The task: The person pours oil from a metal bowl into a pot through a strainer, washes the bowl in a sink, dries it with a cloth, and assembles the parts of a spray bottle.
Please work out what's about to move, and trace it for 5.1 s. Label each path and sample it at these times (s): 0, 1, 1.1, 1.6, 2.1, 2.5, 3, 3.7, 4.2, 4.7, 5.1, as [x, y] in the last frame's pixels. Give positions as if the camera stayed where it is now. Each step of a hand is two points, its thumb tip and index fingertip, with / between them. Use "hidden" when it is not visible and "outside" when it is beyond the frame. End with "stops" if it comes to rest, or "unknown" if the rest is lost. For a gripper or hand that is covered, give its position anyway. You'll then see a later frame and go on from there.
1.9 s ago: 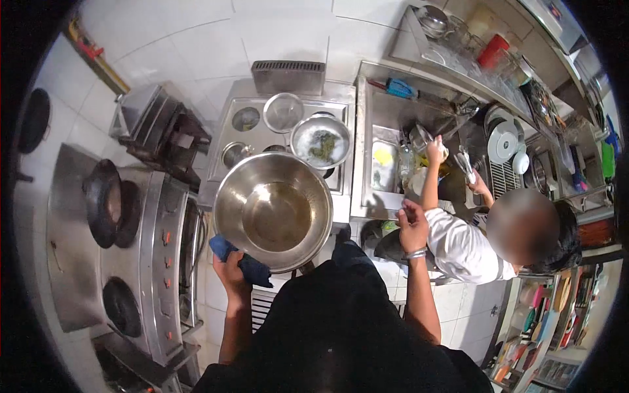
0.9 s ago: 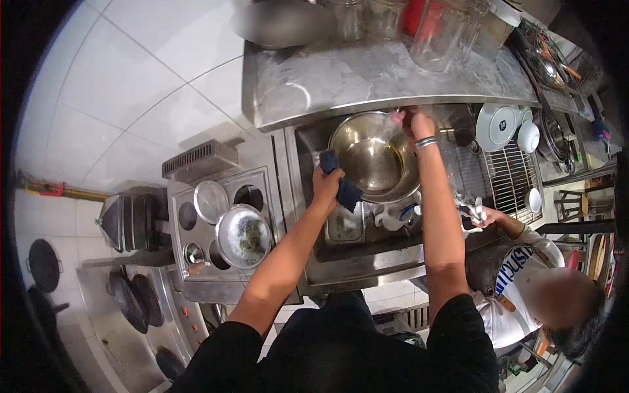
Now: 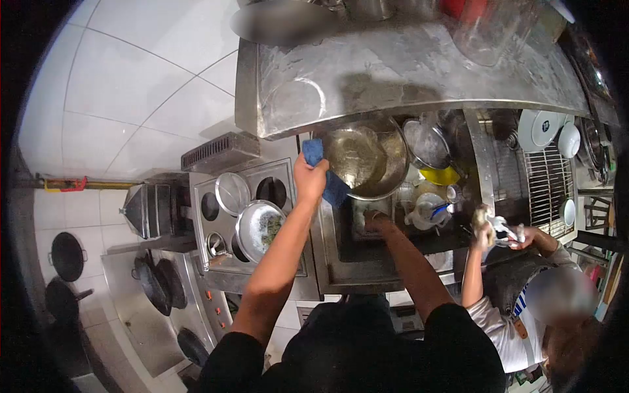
large stainless steel bowl: [362, 157] [370, 175] [373, 181] [368, 179] [362, 179] [356, 179] [358, 174] [357, 195] [347, 191] [346, 177] [348, 179]
blue cloth: [325, 174] [336, 194] [339, 198] [335, 194] [331, 192] [328, 192] [325, 196] [334, 222] [324, 229] [308, 212] [314, 204]
green scouring pad: [362, 219] [354, 168] [358, 152] [353, 145] hidden hidden hidden hidden hidden hidden hidden
left hand: [326, 164]/[323, 158] [338, 186]/[333, 179] [343, 187]/[338, 179] [333, 188]/[330, 181] [328, 186]/[327, 177] [327, 187]/[320, 181] [327, 191]/[321, 183] [337, 214]/[329, 204] [334, 226]/[324, 220] [314, 209]/[307, 199] [315, 202]/[313, 192]
right hand: [365, 222]/[367, 218] [362, 170]/[362, 162] [359, 159]/[362, 155] [344, 164]/[344, 160] [333, 184]/[329, 164] [332, 195]/[329, 181] [336, 191]/[329, 175] [343, 162]/[333, 167] [350, 141]/[338, 142] [317, 205]/[312, 189] [326, 206]/[322, 190]

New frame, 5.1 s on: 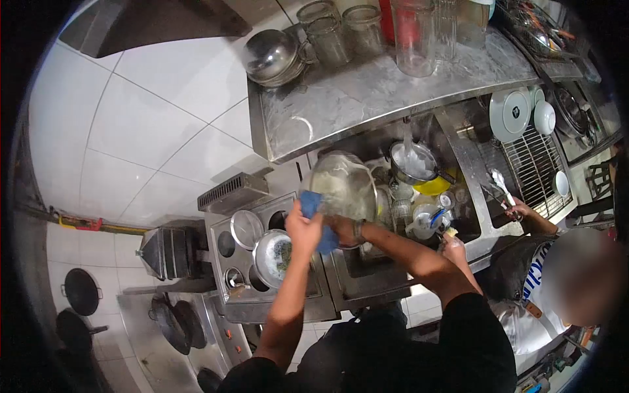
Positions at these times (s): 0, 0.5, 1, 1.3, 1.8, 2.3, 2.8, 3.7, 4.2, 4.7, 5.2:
large stainless steel bowl: [343, 195] [345, 190] [347, 202] [344, 212] [354, 199] [351, 201] [349, 191] [387, 153] [404, 153] [393, 150] [394, 161]
blue cloth: [317, 219] [315, 222] [327, 223] [310, 239] [316, 236] [317, 244] [322, 225] [380, 176] [380, 224] [323, 284] [316, 278]
green scouring pad: hidden hidden hidden [383, 193] [377, 209] [371, 225] [365, 240] [377, 238] stops
left hand: [318, 217]/[316, 209] [315, 216]/[312, 207] [327, 218]/[319, 215] [310, 228]/[305, 224] [318, 228]/[312, 226] [320, 234]/[316, 233] [323, 217]/[318, 211] [390, 189]/[385, 175] [373, 233]/[369, 219] [320, 285]/[319, 276] [302, 266]/[310, 266]
right hand: [331, 227]/[325, 213] [317, 226]/[314, 214] [330, 243]/[329, 229] [382, 201]/[389, 190] [403, 189]/[391, 184] [403, 200]/[384, 196] [369, 218]/[355, 219] [404, 125]/[400, 130] [436, 133]/[437, 134] [410, 113]/[406, 112] [390, 151]/[401, 143]

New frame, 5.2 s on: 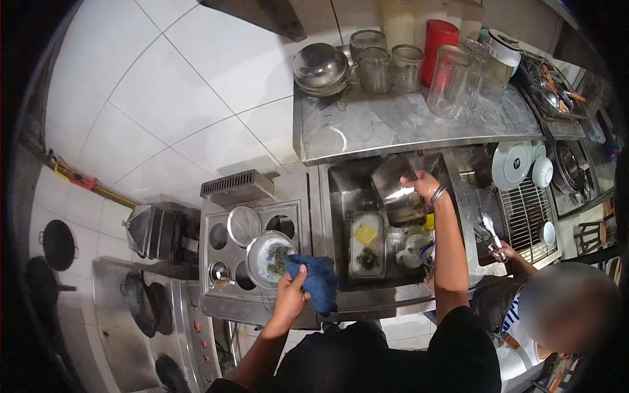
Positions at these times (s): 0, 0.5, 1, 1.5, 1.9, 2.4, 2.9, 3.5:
large stainless steel bowl: [401, 189] [417, 190] [411, 188] [392, 207] [416, 196] [403, 190] [389, 211] [379, 208]
blue cloth: [314, 281] [383, 212] [379, 204] [357, 221] [343, 239] [336, 199] [362, 194] [354, 202]
left hand: [303, 267]/[310, 269] [382, 195]/[383, 203] [380, 188]/[376, 191] [364, 206]/[360, 205] [346, 220]/[345, 225] [336, 192]/[335, 191] [367, 195]/[360, 182] [359, 196]/[353, 190]
right hand: [400, 179]/[409, 174] [401, 216]/[402, 209] [402, 224]/[401, 219] [412, 184]/[413, 176] [428, 168]/[433, 167] [426, 165]/[427, 164] [400, 176]/[395, 170] [415, 160]/[404, 161]

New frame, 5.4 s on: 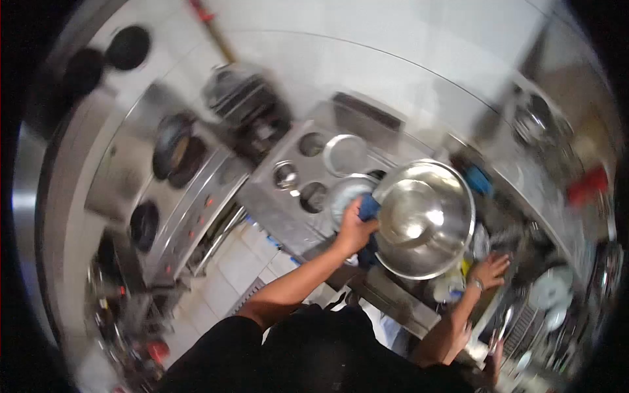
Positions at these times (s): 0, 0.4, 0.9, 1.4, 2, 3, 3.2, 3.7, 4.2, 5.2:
large stainless steel bowl: [423, 218] [232, 258] [152, 337] [129, 354] [118, 334] [138, 320] [141, 321] [153, 346] [171, 373] [162, 387]
blue cloth: [368, 226] [221, 282] [161, 351] [139, 368] [121, 345] [193, 379] [208, 368] [165, 374] [157, 361] [159, 364]
left hand: [376, 221]/[373, 208] [222, 278]/[212, 263] [169, 353]/[162, 352] [146, 367]/[141, 368] [129, 344]/[122, 344] [184, 370]/[192, 374] [199, 371]/[205, 370] [166, 369]/[168, 366] [156, 357]/[152, 355] [160, 360]/[163, 359]
right hand: [480, 253]/[493, 249] [331, 249]/[339, 244] [187, 293]/[194, 291] [158, 294]/[161, 288] [132, 284]/[125, 276] [134, 299]/[132, 295] [137, 302]/[135, 299] [146, 327]/[142, 323] [156, 353]/[152, 353] [144, 367]/[142, 370]

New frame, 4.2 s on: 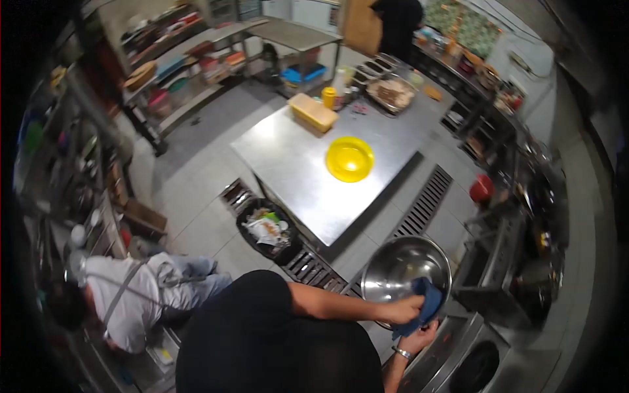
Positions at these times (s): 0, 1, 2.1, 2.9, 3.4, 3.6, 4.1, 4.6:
large stainless steel bowl: [406, 280] [413, 267] [450, 277] [473, 300] [486, 263] [495, 228] [513, 175] [522, 179]
blue cloth: [421, 305] [413, 306] [429, 257] [477, 292] [473, 284] [469, 224] [521, 195] [500, 153]
left hand: [418, 316]/[428, 313] [405, 320]/[402, 318] [428, 283]/[425, 273] [483, 296]/[489, 296] [470, 301]/[468, 296] [468, 247]/[470, 233] [516, 196]/[521, 197] [500, 152]/[507, 153]
right hand: [420, 318]/[429, 312] [432, 311]/[439, 302] [477, 308]/[487, 303] [488, 328]/[491, 320] [507, 285]/[509, 281] [513, 252]/[519, 253] [524, 201]/[528, 206] [523, 204]/[524, 198]

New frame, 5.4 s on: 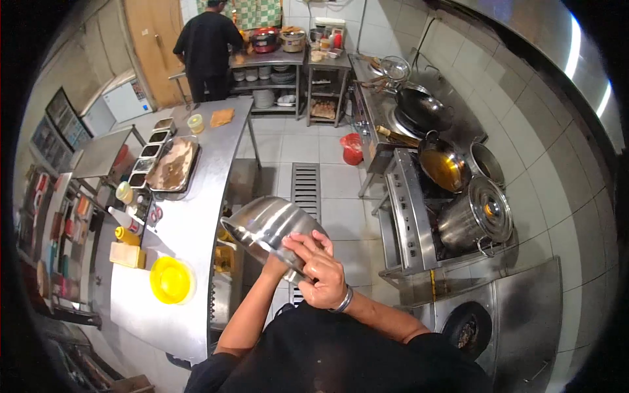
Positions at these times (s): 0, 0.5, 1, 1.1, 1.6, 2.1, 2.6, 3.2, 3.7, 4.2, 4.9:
large stainless steel bowl: [273, 234] [285, 225] [289, 243] [296, 237] [302, 211] [287, 218] [260, 194] [213, 165] [183, 126] [204, 138] [190, 123]
blue cloth: [289, 243] [326, 259] [282, 213] [280, 217] [288, 257] [274, 266] [273, 260] [200, 136] [224, 160] [214, 137] hidden
left hand: [284, 234]/[288, 224] [323, 259]/[337, 264] [318, 231]/[304, 215] [308, 237]/[288, 217] [312, 290]/[301, 266] [243, 241]/[231, 231] [244, 206]/[236, 222] [207, 176]/[203, 178] [183, 153]/[182, 151] [197, 152]/[195, 150] [191, 140]/[190, 151]
right hand: [311, 273]/[316, 276] [334, 240]/[345, 239] [334, 259]/[338, 259] [347, 249]/[350, 247] [362, 207]/[360, 199] [347, 206]/[341, 195] [260, 237]/[252, 236] [213, 145]/[205, 128] [217, 140]/[222, 136] [224, 146]/[216, 145] [213, 164]/[198, 169]

